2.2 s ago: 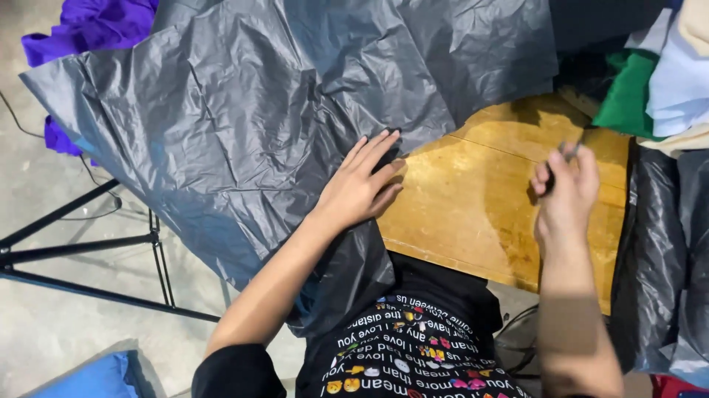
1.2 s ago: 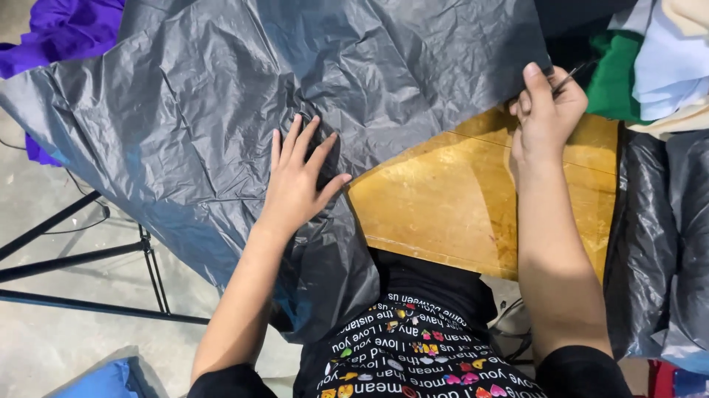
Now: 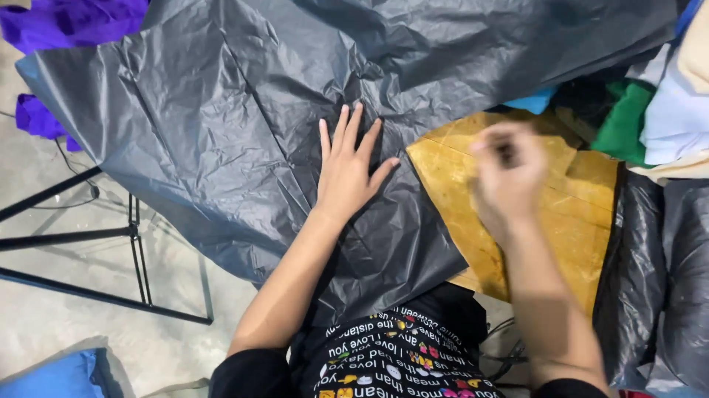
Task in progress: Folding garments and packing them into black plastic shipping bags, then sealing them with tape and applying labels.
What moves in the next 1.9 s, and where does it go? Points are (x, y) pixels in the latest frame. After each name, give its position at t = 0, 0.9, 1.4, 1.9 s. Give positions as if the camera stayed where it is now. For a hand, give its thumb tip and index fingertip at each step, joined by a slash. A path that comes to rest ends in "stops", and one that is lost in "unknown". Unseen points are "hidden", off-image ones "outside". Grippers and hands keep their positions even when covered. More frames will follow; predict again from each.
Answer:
small black thread snips: (506, 151) (481, 139) (483, 134) (485, 134)
left hand: (397, 159)/(378, 121) (395, 171)/(381, 140) (420, 188)/(400, 175) (413, 177)/(396, 155)
right hand: (480, 130)/(487, 133) (455, 125)/(464, 138) (457, 123)/(465, 139) (464, 120)/(470, 136)

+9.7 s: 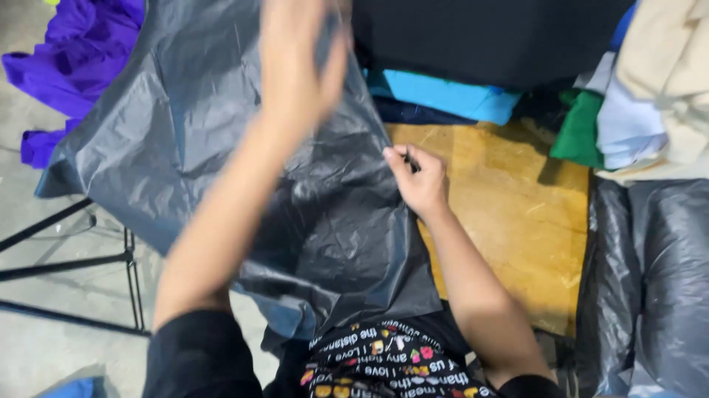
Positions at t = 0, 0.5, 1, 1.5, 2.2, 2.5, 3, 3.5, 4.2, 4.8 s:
black plastic sheet: (260, 160) (262, 169) (246, 157) (242, 174) (249, 176) (254, 177) (249, 173) (264, 167) (238, 178) (229, 191)
small black thread snips: (411, 163) (434, 189) (427, 210) (396, 248) hidden hidden hidden hidden hidden (438, 158)
right hand: (389, 157)/(393, 154) (401, 201)/(406, 190) (397, 217)/(405, 204) (370, 263)/(363, 220) (316, 234)/(331, 198) (306, 205)/(314, 190) (373, 123)/(366, 116) (364, 160)/(369, 153) (354, 168)/(347, 179) (426, 139)/(425, 137)

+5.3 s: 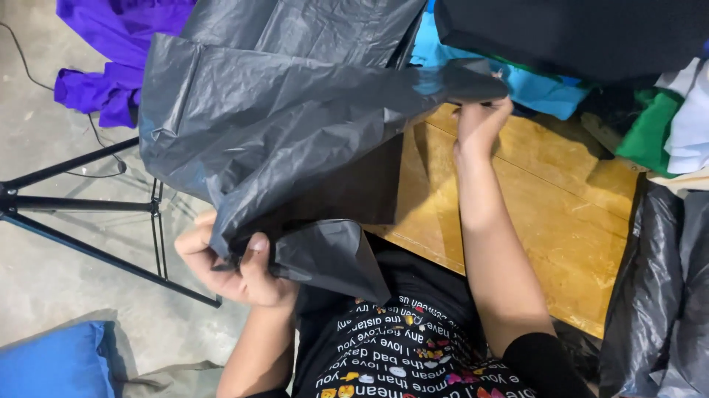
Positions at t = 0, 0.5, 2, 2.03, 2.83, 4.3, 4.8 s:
black plastic sheet: (288, 127) (320, 130) (354, 140) (352, 138) (340, 127) (373, 127) (369, 124)
small black thread snips: hidden hidden (562, 204) (561, 198) (550, 176) hidden (596, 134)
left hand: (258, 238)/(224, 244) (365, 239)/(370, 213) (469, 76)/(470, 84) (469, 74)/(468, 82) (413, 8)/(394, 0) (476, 182)/(480, 107) (470, 184)/(460, 111)
right hand: (462, 89)/(481, 80) (608, 65)/(620, 72) (548, 193)/(546, 164) (550, 189)/(541, 158) (518, 158)/(531, 156) unknown

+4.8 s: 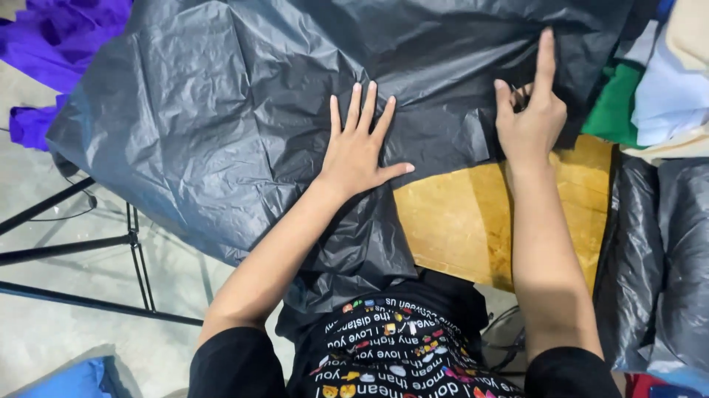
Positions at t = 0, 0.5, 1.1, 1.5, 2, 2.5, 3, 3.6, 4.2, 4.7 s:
black plastic sheet: (305, 122) (304, 122) (322, 96) (320, 111) (314, 131) (317, 119) (307, 121) (302, 127) stops
small black thread snips: (520, 99) (515, 117) (517, 99) (496, 99) (482, 112) (461, 110) (447, 113) (409, 179) (420, 154) (422, 139)
left hand: (414, 165)/(391, 95) (414, 163)/(384, 94) (419, 172)/(388, 102) (416, 171)/(395, 103) (417, 187)/(387, 124) (405, 237)/(383, 188) (390, 213)/(388, 197) (368, 201)/(372, 189) (362, 189)/(362, 186) (358, 190)/(366, 182)
right hand: (505, 81)/(555, 34) (501, 92)/(549, 51) (499, 74)/(570, 39) (476, 79)/(545, 41) (464, 96)/(489, 64) (454, 112)/(441, 105) (440, 115)/(424, 116) (414, 175)/(428, 198) (407, 149)/(397, 146) (418, 156)/(409, 135)

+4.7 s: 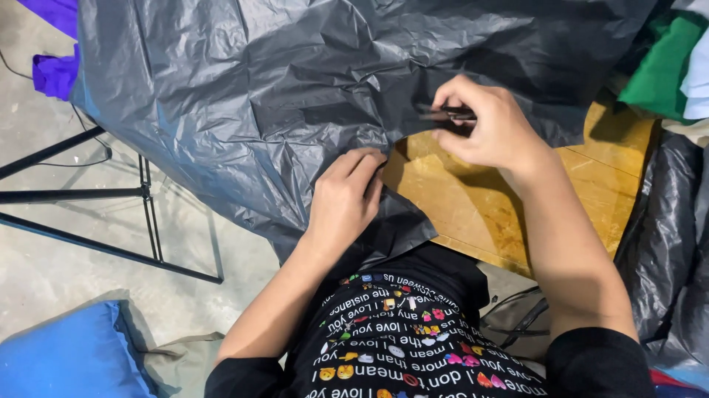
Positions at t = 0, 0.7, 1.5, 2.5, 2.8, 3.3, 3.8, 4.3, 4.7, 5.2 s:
small black thread snips: (449, 115) (414, 153) (401, 161) (391, 159) (396, 157) (389, 160) (383, 161) (373, 164) (369, 161) (362, 163)
left hand: (378, 167)/(387, 158) (380, 178)/(392, 167) (388, 186)/(401, 173) (388, 185)/(402, 171) (381, 184)/(396, 172) (381, 186)/(393, 179) (390, 184)/(400, 180) stops
right hand: (442, 133)/(435, 109) (423, 151)/(435, 166) (405, 154)/(412, 168) (393, 156)/(409, 169) (397, 149)/(413, 170) (390, 154)/(410, 144) (385, 156)/(404, 140) (376, 157)/(395, 143) (371, 156)/(391, 141) (362, 155)/(382, 142)

